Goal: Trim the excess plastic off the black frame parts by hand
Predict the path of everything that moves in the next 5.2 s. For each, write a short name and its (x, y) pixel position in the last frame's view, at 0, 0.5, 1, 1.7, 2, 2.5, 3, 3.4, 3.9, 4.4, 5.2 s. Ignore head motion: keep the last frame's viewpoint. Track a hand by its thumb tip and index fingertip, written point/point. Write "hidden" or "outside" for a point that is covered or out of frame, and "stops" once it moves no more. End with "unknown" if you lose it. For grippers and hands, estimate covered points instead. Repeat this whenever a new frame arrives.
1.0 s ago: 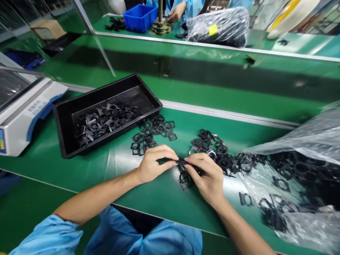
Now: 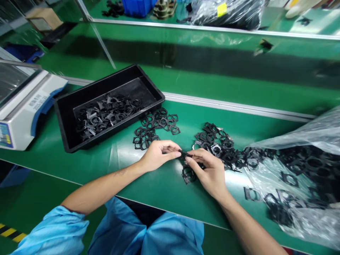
left hand: (184, 153)/(180, 151) (184, 153)/(183, 153) (186, 156)/(180, 155) (184, 160)/(187, 155) (182, 157)/(183, 157) (181, 157)/(180, 155) (182, 157)/(178, 155) (182, 160)/(181, 157) (182, 159)/(180, 157) (186, 154)/(181, 153) (184, 152)/(181, 150)
right hand: (186, 156)/(185, 154) (187, 155)/(187, 164) (187, 155)/(187, 164) (189, 157)/(193, 169) (184, 160)/(188, 165) (183, 164)/(185, 163) (183, 165)/(182, 164) (188, 159)/(184, 164) (186, 160)/(183, 167) (188, 154)/(184, 164) (187, 155)/(185, 164)

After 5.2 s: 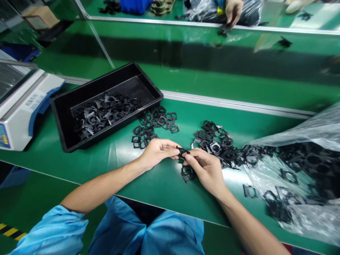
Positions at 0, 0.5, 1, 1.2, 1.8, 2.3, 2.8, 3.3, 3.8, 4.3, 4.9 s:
black plastic frame part: (182, 152) (183, 155) (184, 156) (182, 156) (182, 154) (183, 152) (181, 150) (115, 105) hidden hidden hidden
black plastic frame part: hidden hidden hidden hidden hidden hidden hidden (189, 155) (190, 155) (182, 160) (183, 160)
thin black plastic ring frame: (174, 129) (174, 129) (174, 129) (174, 129) (174, 129) (174, 129) (174, 129) (174, 129) (174, 129) (172, 134) (170, 141)
left hand: (183, 150)/(180, 148) (182, 153)/(181, 152) (181, 161)/(180, 155) (183, 156)/(178, 155) (183, 152)/(178, 151) (179, 151)/(178, 148) (177, 149)/(178, 147) (118, 104)/(119, 98) (175, 131)/(182, 124) (166, 143)/(171, 142) (166, 138)/(168, 136)
right hand: (185, 153)/(184, 162) (185, 154)/(186, 166) (186, 153)/(184, 163) (186, 154)/(183, 158) (184, 154)/(182, 151) (184, 156)/(183, 152) (188, 153)/(184, 153) (190, 154)/(189, 152) (190, 150)/(187, 155) (186, 157)/(178, 151) (185, 159)/(180, 158)

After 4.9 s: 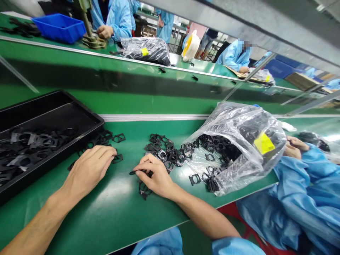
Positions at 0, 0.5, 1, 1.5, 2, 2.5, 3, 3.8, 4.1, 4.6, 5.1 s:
black plastic frame part: (135, 172) (137, 164) (133, 165) (132, 165) (133, 171) (135, 166) (135, 166) (134, 163) (134, 164) (136, 164) (139, 163)
thin black plastic ring frame: (117, 158) (133, 163) (131, 165) (131, 165) (132, 170) (134, 167) (134, 166) (133, 162) (133, 163) (135, 164) (138, 163)
left hand: (113, 157)/(116, 154) (127, 165)/(132, 164) (128, 160)/(132, 162) (127, 160)/(131, 161) (129, 170)/(135, 168) (129, 166)/(131, 164) (129, 163)/(130, 165) (129, 160)/(130, 161) (129, 160)/(129, 163) (130, 160)/(131, 162) (129, 163)/(136, 161)
right hand: (136, 170)/(132, 171) (135, 163)/(143, 165) (130, 171)/(137, 168) (129, 171)/(136, 168) (130, 174)/(136, 174) (134, 168)/(139, 173) (134, 168)/(137, 173) (136, 163)/(137, 168) (137, 164)/(138, 169) (138, 164)/(138, 170) (139, 158)/(145, 167)

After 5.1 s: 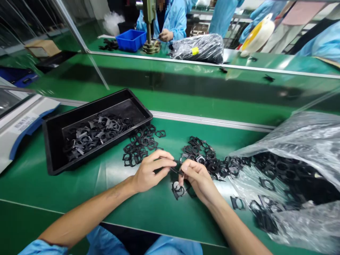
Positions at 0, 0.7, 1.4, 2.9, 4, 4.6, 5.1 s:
black plastic frame part: (178, 167) (173, 165) stops
left hand: (169, 164)/(175, 165) (170, 163)/(172, 162) (174, 164)/(170, 162) (174, 164)/(171, 163) (173, 165)/(170, 162) (172, 161)/(170, 160) (172, 162)/(168, 159)
right hand: (181, 163)/(182, 173) (177, 167)/(174, 166) (176, 166)/(175, 166) (176, 163)/(178, 168) (175, 162)/(179, 168) (170, 168)/(171, 165) (172, 165)/(173, 166)

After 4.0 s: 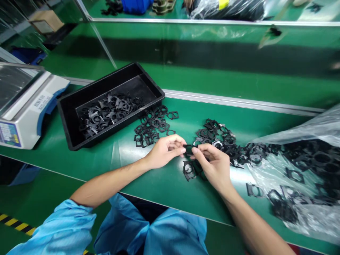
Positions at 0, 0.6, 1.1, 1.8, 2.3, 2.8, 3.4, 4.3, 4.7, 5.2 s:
right hand: (191, 147)/(195, 154) (186, 153)/(185, 149) (187, 150)/(188, 151) (190, 151)/(189, 152) (190, 148)/(190, 158) (190, 149)/(189, 156) (189, 148)/(191, 159) (188, 150)/(189, 157) (189, 150)/(188, 154) (187, 150)/(188, 159)

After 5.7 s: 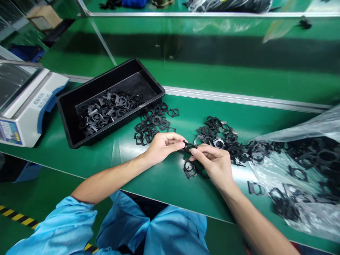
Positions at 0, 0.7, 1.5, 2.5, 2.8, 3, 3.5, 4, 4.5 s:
left hand: (189, 144)/(186, 142) (188, 141)/(182, 140) (188, 147)/(188, 141) (188, 150)/(190, 149) (187, 145)/(188, 143) (188, 145)/(190, 143) (187, 143)/(192, 142) (189, 151)/(188, 148) (186, 144)/(187, 140)
right hand: (189, 147)/(191, 155) (191, 151)/(186, 147) (188, 150)/(193, 148) (189, 152)/(191, 153) (192, 151)/(191, 141) (190, 153)/(189, 144) (191, 151)/(190, 152) (191, 151)/(193, 151) (198, 149)/(198, 150)

